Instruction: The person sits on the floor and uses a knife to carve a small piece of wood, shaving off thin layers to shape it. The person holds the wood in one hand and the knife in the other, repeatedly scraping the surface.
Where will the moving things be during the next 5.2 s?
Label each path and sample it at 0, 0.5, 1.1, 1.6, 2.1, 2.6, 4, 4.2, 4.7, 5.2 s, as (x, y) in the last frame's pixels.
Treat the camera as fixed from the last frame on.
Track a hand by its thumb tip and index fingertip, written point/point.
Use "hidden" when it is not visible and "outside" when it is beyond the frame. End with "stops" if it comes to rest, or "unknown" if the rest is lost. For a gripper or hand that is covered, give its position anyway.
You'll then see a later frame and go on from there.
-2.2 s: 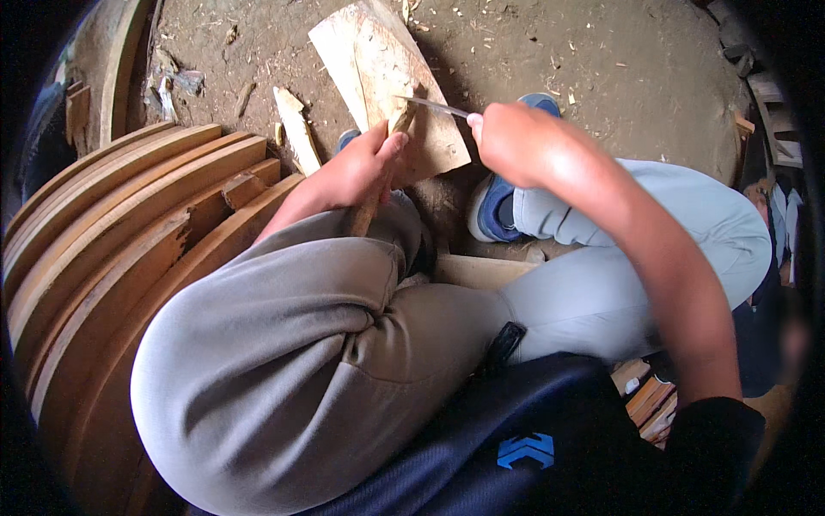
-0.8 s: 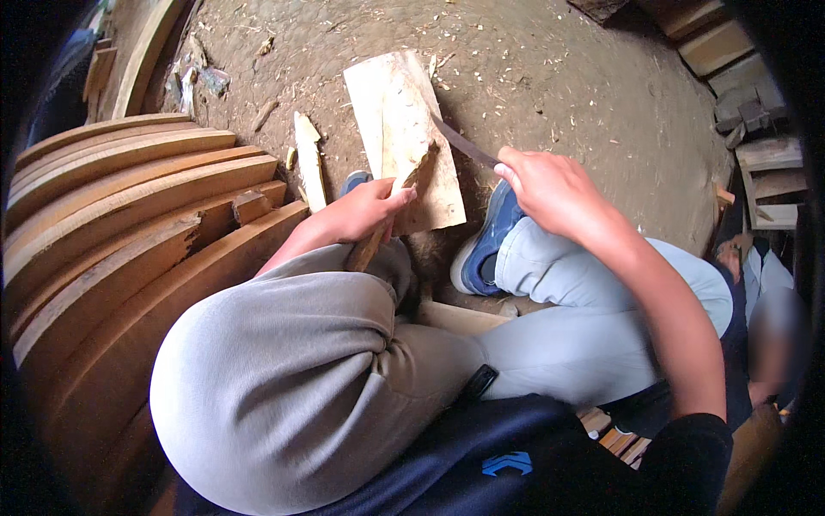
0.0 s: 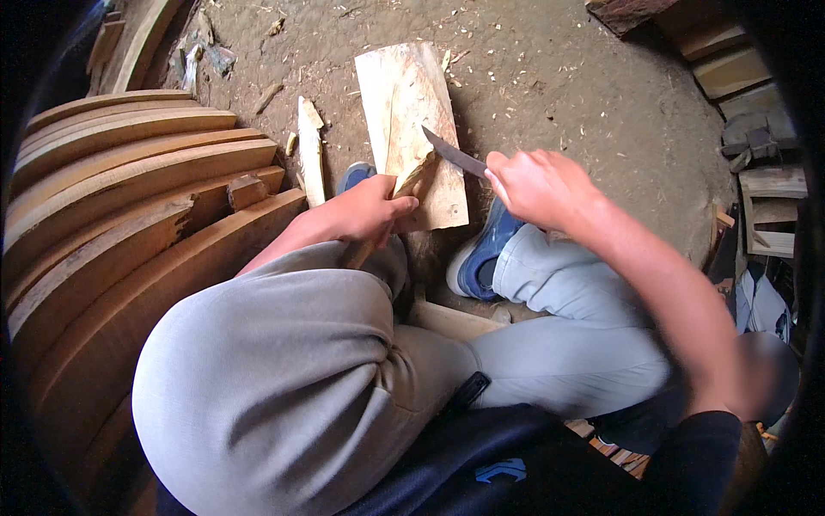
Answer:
curved knife with wooden handle: (480, 169) (476, 164) (511, 167) (521, 147) (517, 142) (574, 110) (485, 134) (478, 139) (473, 143) (475, 132)
small carved wooden stick: (389, 209) (389, 207) (396, 204) (416, 184) (413, 185) (455, 154) (419, 180) (422, 181) (425, 183) (433, 180)
left hand: (415, 202)/(398, 212) (416, 200)/(397, 209) (419, 203)/(406, 214) (432, 191)/(412, 188) (427, 198)/(408, 185) (452, 177)/(447, 147) (430, 166)/(424, 187) (434, 169)/(432, 185) (442, 173)/(431, 183) (450, 169)/(442, 184)
right hand: (496, 176)/(511, 176) (488, 164)/(497, 168) (526, 171)/(539, 179) (529, 155)/(528, 173) (515, 148)/(519, 162) (540, 119)/(540, 127) (492, 138)/(518, 168) (483, 139)/(506, 164) (480, 146)/(503, 170) (493, 144)/(499, 146)

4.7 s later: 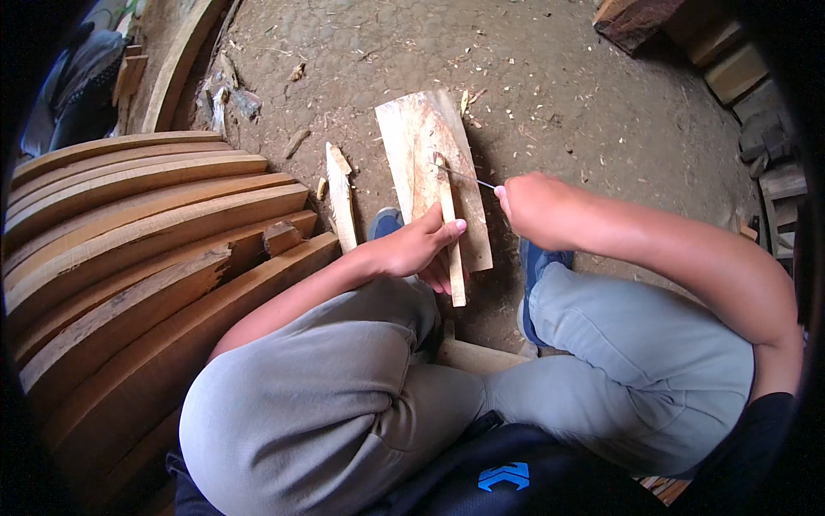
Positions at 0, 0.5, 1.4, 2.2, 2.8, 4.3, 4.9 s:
curved knife with wooden handle: (494, 188) (495, 179) (496, 186) (509, 157) (498, 168) (505, 106) (456, 184)
small carved wooden stick: (450, 228) (457, 226) (453, 229) (451, 228) (442, 227) outside outside
left hand: (465, 220)/(456, 227) (472, 215)/(466, 228) (467, 215)/(467, 237) (471, 223)/(446, 231) (461, 224)/(434, 227) (439, 18)/(407, 8) (437, 13)/(420, 25)
right hand: (500, 192)/(523, 212) (513, 187)/(520, 188) (506, 198)/(526, 208) (546, 181)/(543, 181) (535, 193)/(536, 192) (504, 119)/(507, 109) (462, 189)/(445, 165)

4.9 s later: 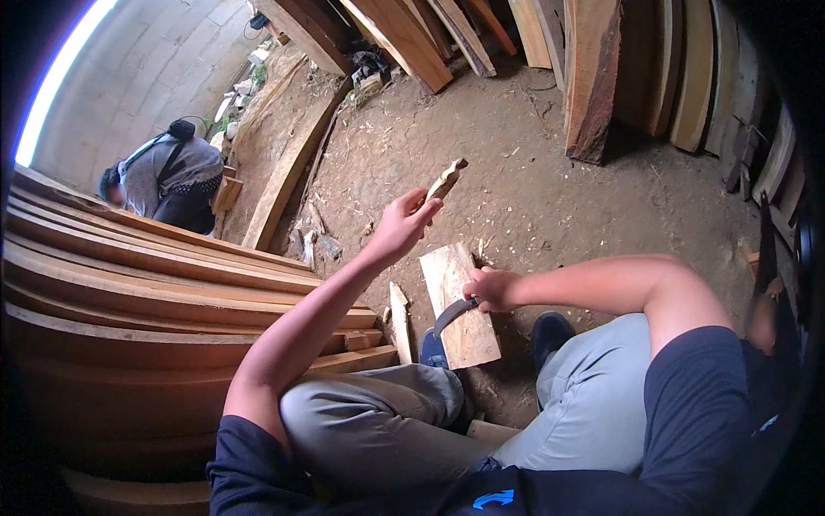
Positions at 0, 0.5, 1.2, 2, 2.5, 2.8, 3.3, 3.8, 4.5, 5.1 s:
small carved wooden stick: (433, 193) (428, 209) (439, 227) (448, 236) (449, 233) (453, 238) (453, 236) (458, 239) (458, 244) (451, 249)
left hand: (441, 203)/(436, 208) (428, 225)/(421, 208) (432, 244)/(422, 230) (434, 252)/(426, 242) (428, 253)/(425, 239) (429, 261)/(425, 242) (427, 257)/(425, 242) (456, 252)/(447, 247) (457, 240)/(454, 253) (460, 264)/(438, 262)
right hand: (481, 309)/(469, 294) (461, 187)/(453, 198) (475, 225)/(471, 211) (488, 237)/(467, 224) (499, 234)/(479, 220) (501, 229)/(490, 220) (498, 227)/(489, 219) (483, 235)/(472, 225) (470, 248)/(462, 235) (470, 254)/(472, 239)

